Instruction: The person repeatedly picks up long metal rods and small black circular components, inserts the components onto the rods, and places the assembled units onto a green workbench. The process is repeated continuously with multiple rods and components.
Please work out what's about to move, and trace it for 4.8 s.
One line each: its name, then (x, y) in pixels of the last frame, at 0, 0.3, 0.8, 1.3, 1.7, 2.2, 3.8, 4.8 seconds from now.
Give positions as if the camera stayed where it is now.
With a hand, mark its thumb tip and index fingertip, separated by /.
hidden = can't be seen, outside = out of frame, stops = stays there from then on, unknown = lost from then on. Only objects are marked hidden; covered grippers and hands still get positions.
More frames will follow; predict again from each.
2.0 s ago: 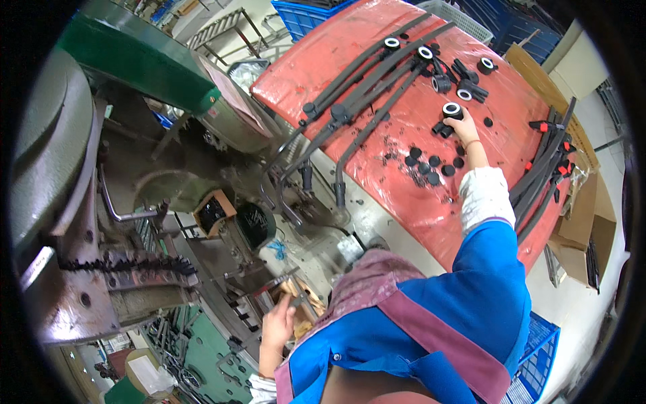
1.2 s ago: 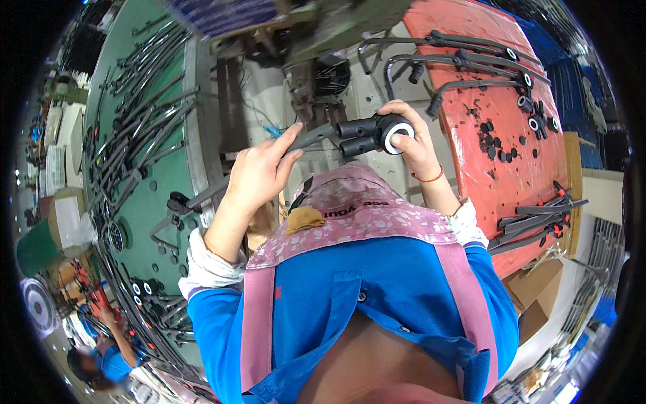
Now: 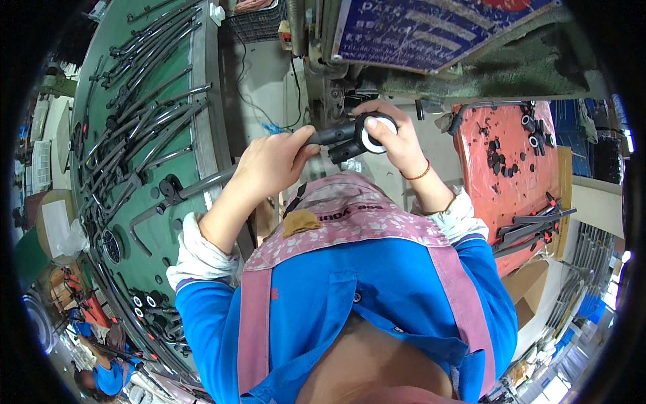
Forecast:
black hinge joint with white ring: (368, 134) (371, 104) (365, 105) (378, 100) (368, 97) (369, 137) (358, 148) (369, 152)
long bent metal tube with black bracket: (239, 170) (238, 138) (230, 140) (223, 141) (219, 141) (224, 192) (243, 225) (247, 205)
left hand: (311, 150)/(309, 132) (321, 111)/(309, 108) (303, 119)/(292, 107) (277, 128)/(272, 114) (272, 128)/(269, 113) (276, 181)/(268, 162) (298, 201)/(285, 192) (293, 193)/(285, 181)
right hand: (364, 123)/(357, 112) (378, 92)/(371, 90) (375, 101)/(371, 86) (388, 96)/(381, 85) (376, 82)/(369, 81) (376, 72)/(372, 74) (331, 39)/(334, 35) (352, 96)/(340, 87)

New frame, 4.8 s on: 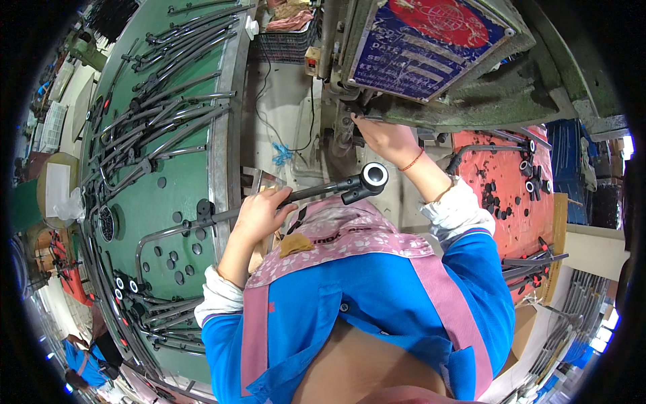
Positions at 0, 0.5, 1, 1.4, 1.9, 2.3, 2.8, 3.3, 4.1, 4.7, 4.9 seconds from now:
black hinge joint with white ring: (369, 179) (363, 176) (362, 177) (352, 194) (339, 191) (336, 206) (328, 212) (322, 193) (307, 183) (303, 190) (306, 191)
long bent metal tube with black bracket: (249, 209) (243, 214) (236, 214) (219, 207) (220, 198) (214, 206) (206, 198) (205, 183) (204, 182) (201, 191) (198, 193)
bent metal tube with black end fitting: hidden hidden hidden (202, 307) (205, 306) (156, 306) (146, 252) (191, 234) (202, 224) (209, 226) (200, 229)
left hand: (293, 206)/(288, 194) (288, 209)/(283, 194) (289, 212)/(282, 202) (257, 218)/(254, 206) (222, 303)/(215, 288) (179, 291)/(175, 282) (212, 237)/(225, 222) (267, 220)/(268, 203) (251, 212)/(248, 198) (253, 219)/(255, 206) (260, 223)/(259, 209)
right hand: (361, 125)/(352, 115) (362, 129)/(352, 118) (369, 154)/(370, 137) (347, 197)/(342, 190) (332, 180)/(327, 178) (332, 193)/(327, 192) (329, 201)/(323, 197) (320, 183)/(315, 179) (303, 175)/(299, 173) (299, 186)/(294, 183) (304, 189)/(298, 182)

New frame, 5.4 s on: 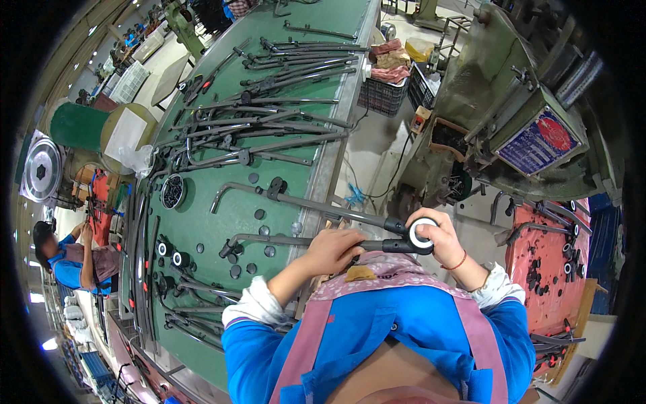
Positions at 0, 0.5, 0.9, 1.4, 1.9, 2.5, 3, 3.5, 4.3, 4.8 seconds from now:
black hinge joint with white ring: (418, 234) (418, 251) (418, 244) (423, 234) (420, 231) (476, 194) (460, 189) (457, 190) (470, 185) (468, 185)
long bent metal tube with black bracket: (312, 205) (324, 217) (324, 211) (324, 205) (326, 205) (366, 152) (363, 154) (361, 161) (348, 162) (349, 165)
bent metal tube with black end fitting: (314, 242) (325, 252) (332, 247) (328, 241) (339, 225) (403, 175) (398, 173) (384, 178) (352, 181) (351, 183)
left hand: (363, 253)/(364, 239) (360, 265)/(349, 255) (372, 261)/(360, 251) (361, 254)/(351, 244) (332, 235)/(348, 218) (385, 180)/(411, 174) (383, 177)/(403, 171) (397, 191)/(385, 180) (360, 180)/(367, 163) (359, 183)/(367, 162)
right hand: (418, 230)/(409, 228) (421, 246)/(410, 243) (420, 241)/(409, 234) (422, 230)/(414, 225) (415, 227)/(416, 217) (482, 180)/(481, 177) (469, 172)/(472, 166) (468, 176)/(473, 164) (478, 187)/(477, 175) (476, 176)/(474, 167)

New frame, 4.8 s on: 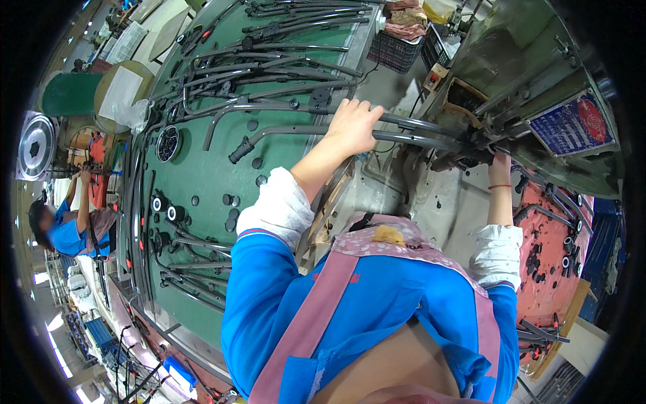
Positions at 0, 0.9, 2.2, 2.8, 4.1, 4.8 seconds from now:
black hinge joint with white ring: (482, 151) (482, 239) (493, 225) (468, 246) (506, 284) (506, 279)
long bent metal tube with black bracket: (357, 114) (384, 196) (383, 193) (376, 192) (460, 238) (459, 240)
bent metal tube with black end fitting: (358, 133) (352, 206) (383, 213) (373, 211) (465, 258) (463, 259)
flat curved dark metal bar: hidden hidden hidden hidden (530, 329) (578, 306)
left hand: (367, 133)/(378, 113) (383, 213)/(396, 196) (388, 206)/(406, 190) (376, 207)/(398, 194) (439, 222)/(445, 213) (438, 227)/(444, 219)
right hand: (490, 144)/(489, 134) (481, 113)/(483, 113) (477, 148)/(473, 147) (466, 152)/(466, 144) (518, 319)/(519, 318) (571, 276)/(571, 275)

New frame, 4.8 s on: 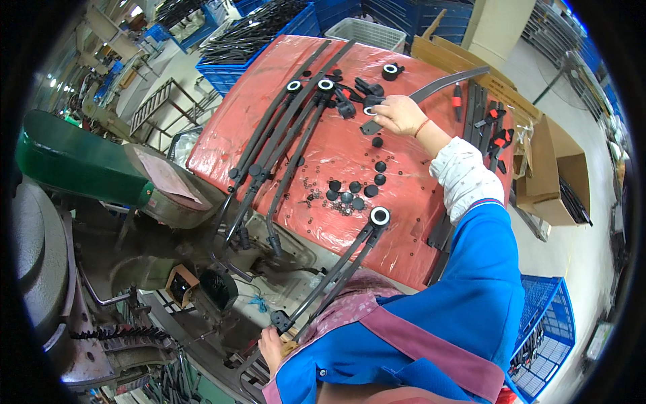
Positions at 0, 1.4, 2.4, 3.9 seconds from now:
black hinge joint with white ring: (378, 219) (261, 332) hidden hidden
long bent metal tube with black bracket: (306, 303) (253, 364) (255, 346) (211, 331)
bent metal tube with black end fitting: (330, 295) (267, 372) (265, 359) (230, 356)
flat curved dark metal bar: (428, 89) (240, 329) (249, 305) (198, 291)
left hand: (280, 335)/(275, 328) (251, 387)/(237, 378) (252, 372)/(242, 365) (193, 339)/(196, 335)
right hand: (374, 121)/(376, 117) (226, 357)/(233, 345) (239, 345)/(247, 333) (186, 314)/(176, 324)

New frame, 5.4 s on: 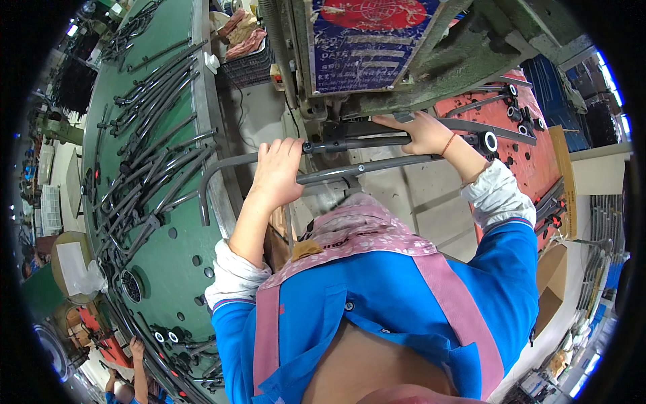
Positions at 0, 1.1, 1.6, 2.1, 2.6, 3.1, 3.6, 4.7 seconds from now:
black hinge joint with white ring: (486, 143) (498, 176) (503, 170) (509, 169) (508, 171) (509, 176) (509, 176) (526, 86)
long bent metal tube with black bracket: (366, 142) (407, 193) (421, 191) (433, 184) (434, 186) (440, 186) (437, 182) (433, 102)
bent metal tube with black end fitting: (355, 170) (418, 211) (432, 209) (430, 208) (426, 212) (435, 207) hidden (450, 115)
flat curved dark metal bar: (442, 123) (476, 164) (477, 163) (479, 160) (479, 162) (477, 166) (480, 164) (475, 81)
small round black cap: hidden hidden (483, 142) (417, 175) (411, 183) (413, 177) (408, 175) hidden
left hand: (295, 179)/(301, 141) (376, 201)/(363, 203) (392, 199)/(377, 203) (403, 199)/(387, 196) (405, 201)/(387, 201) (410, 201)/(393, 199) (409, 200)/(393, 198) (411, 165)/(404, 137)
right hand: (411, 147)/(375, 119) (443, 172)/(438, 158) (482, 142)/(481, 138) (428, 175)/(423, 168) (414, 178)/(410, 170) (418, 173)/(421, 170) (412, 174)/(412, 167) (487, 103)/(472, 75)

